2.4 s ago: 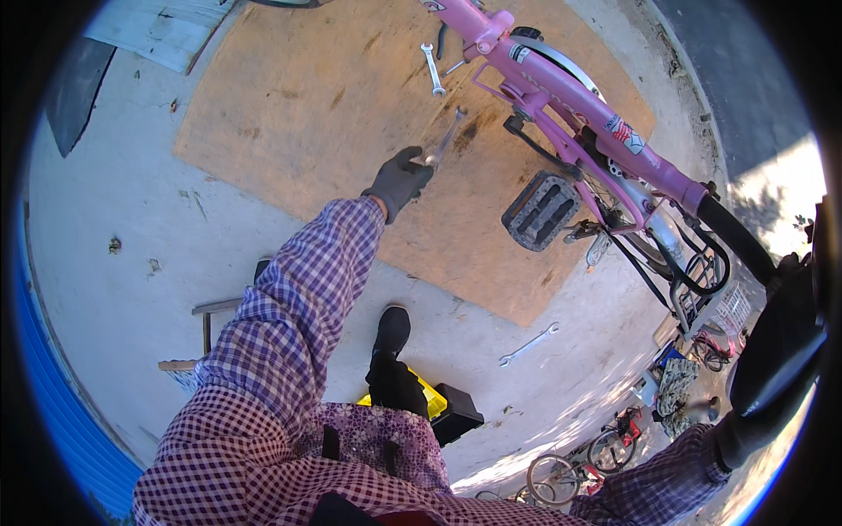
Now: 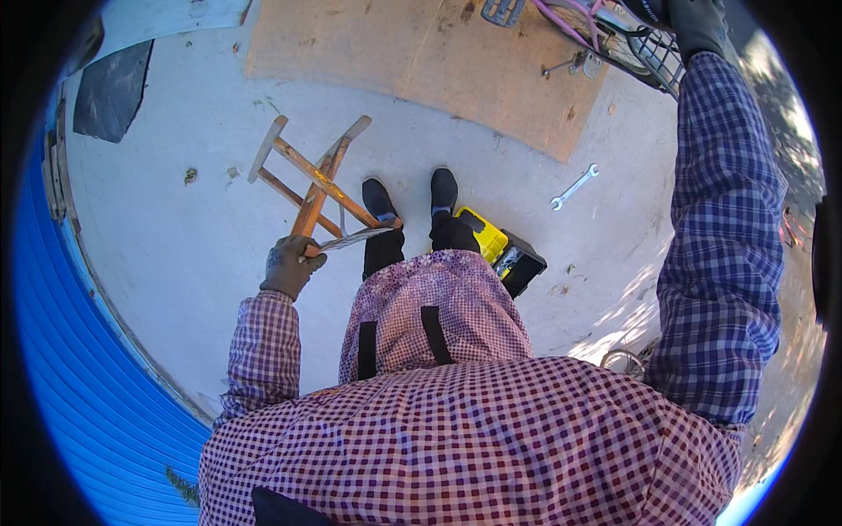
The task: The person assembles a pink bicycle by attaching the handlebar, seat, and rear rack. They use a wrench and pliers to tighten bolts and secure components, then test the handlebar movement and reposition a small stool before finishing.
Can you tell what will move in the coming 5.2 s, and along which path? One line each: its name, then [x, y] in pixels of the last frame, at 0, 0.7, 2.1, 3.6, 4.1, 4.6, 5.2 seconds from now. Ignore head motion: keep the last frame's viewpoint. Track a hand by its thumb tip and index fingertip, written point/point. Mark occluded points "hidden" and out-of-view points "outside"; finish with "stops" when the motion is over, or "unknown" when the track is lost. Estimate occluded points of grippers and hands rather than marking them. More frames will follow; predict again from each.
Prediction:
wooden folding stool with woven seat: [322, 197] [498, 190] [725, 199] [706, 27] hidden hidden outside
left hand: [320, 260]/[312, 250] [551, 269]/[531, 239] [760, 176]/[743, 160] outside unknown

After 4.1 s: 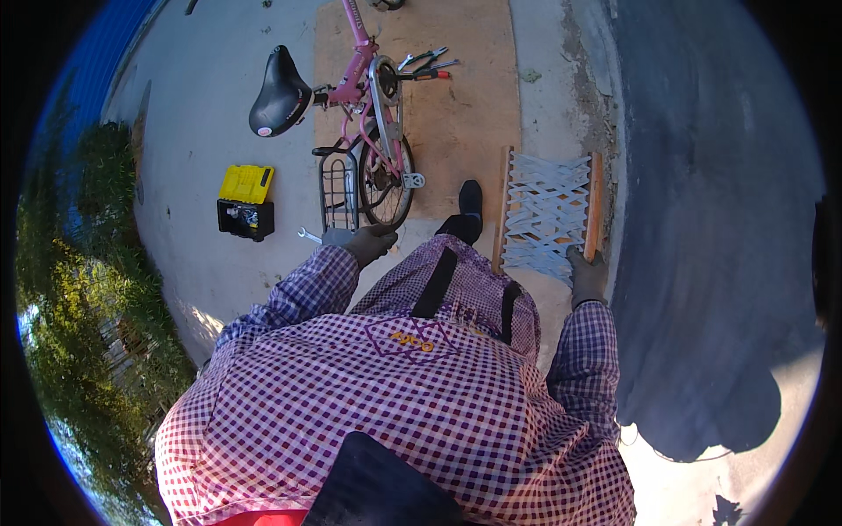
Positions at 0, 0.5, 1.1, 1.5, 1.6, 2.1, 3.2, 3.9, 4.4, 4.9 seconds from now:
wooden folding stool with woven seat: [547, 214] [548, 137] [567, 157] [559, 163] stops
left hand: [398, 241]/[395, 240] [371, 279]/[371, 280] [394, 278]/[393, 281] [392, 275]/[392, 275] [391, 272]/[391, 270] [404, 296]/[403, 279] [388, 254]/[381, 237] [358, 259]/[356, 259] [300, 273]/[300, 285] [253, 327]/[263, 328]
right hand: [573, 252]/[582, 251] [567, 168]/[575, 164] [581, 195]/[591, 201] [575, 220]/[577, 221] [578, 234]/[579, 235] [580, 255]/[584, 249] [428, 118]/[420, 107] [395, 40]/[401, 33] [364, 88]/[368, 83] [368, 150]/[371, 146]

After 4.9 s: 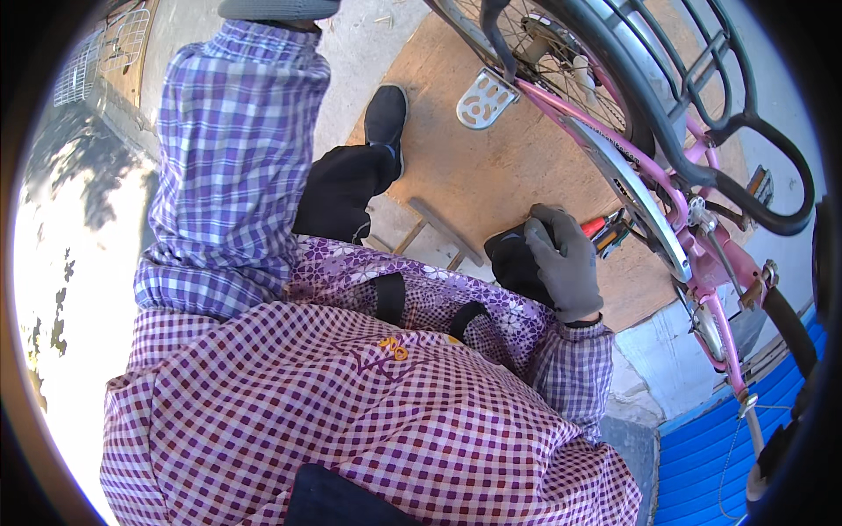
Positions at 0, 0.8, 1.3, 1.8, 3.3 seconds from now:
right hand: [535, 229]/[539, 211] [656, 228]/[660, 221] [664, 236]/[664, 230] [663, 243]/[651, 251] [598, 160]/[609, 179]

